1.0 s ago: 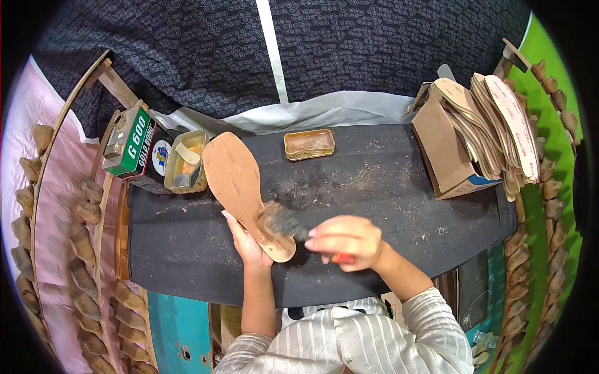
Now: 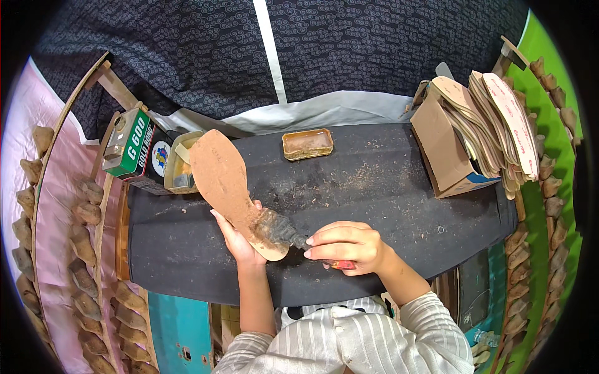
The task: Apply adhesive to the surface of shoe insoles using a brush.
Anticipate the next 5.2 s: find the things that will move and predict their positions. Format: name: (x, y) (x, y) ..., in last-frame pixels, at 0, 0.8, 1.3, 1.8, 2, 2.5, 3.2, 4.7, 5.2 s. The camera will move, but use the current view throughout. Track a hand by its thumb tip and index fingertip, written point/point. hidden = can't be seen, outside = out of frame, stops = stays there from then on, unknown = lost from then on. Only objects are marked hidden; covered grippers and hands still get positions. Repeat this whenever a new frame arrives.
brown shoe insole: (232, 194) (217, 193) (221, 194) (229, 194) (227, 194) (224, 196) (223, 196) (218, 199) (225, 197)
red-handled glue brush: (303, 243) (314, 254) (312, 258) (306, 260) (313, 261) (316, 254) (310, 266) (313, 262) (308, 261)
left hand: (211, 211)/(236, 191) (198, 212)/(218, 186) (200, 212)/(222, 186) (208, 210)/(231, 186) unknown
right hand: (321, 262)/(311, 254) (329, 267)/(319, 262) (328, 271)/(319, 265) (325, 273)/(313, 270) (334, 271)/(320, 271) (332, 270)/(322, 264) (337, 270)/(321, 271) (337, 270)/(319, 272) (330, 268)/(315, 267)

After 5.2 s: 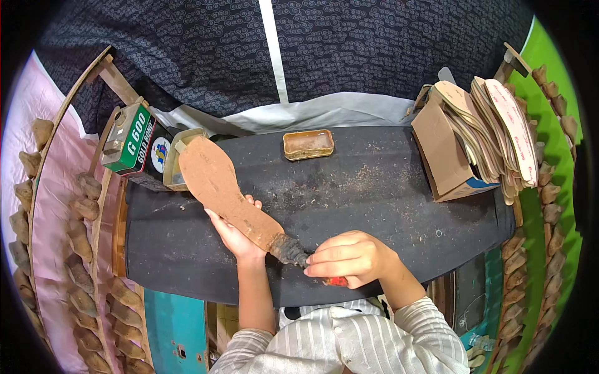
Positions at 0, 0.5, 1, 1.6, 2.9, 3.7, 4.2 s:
brown shoe insole: (225, 195) (234, 194) (233, 195) (239, 192) (249, 200) (259, 200) (287, 209)
red-handled glue brush: (307, 262) (304, 256) (307, 257) (310, 268) (324, 146) (329, 145) (328, 147)
left hand: (203, 212)/(224, 190) (213, 210)/(236, 188) (212, 211)/(238, 188) (215, 209)/(242, 187) (226, 215)/(250, 197) (233, 212)/(262, 196) (258, 220)/(275, 202)
right hand: (330, 269)/(315, 268) (319, 272)/(308, 270) (325, 269)/(311, 268) (333, 274)/(316, 274) (330, 153)/(331, 143) (339, 155)/(345, 139) (311, 181)/(306, 167)

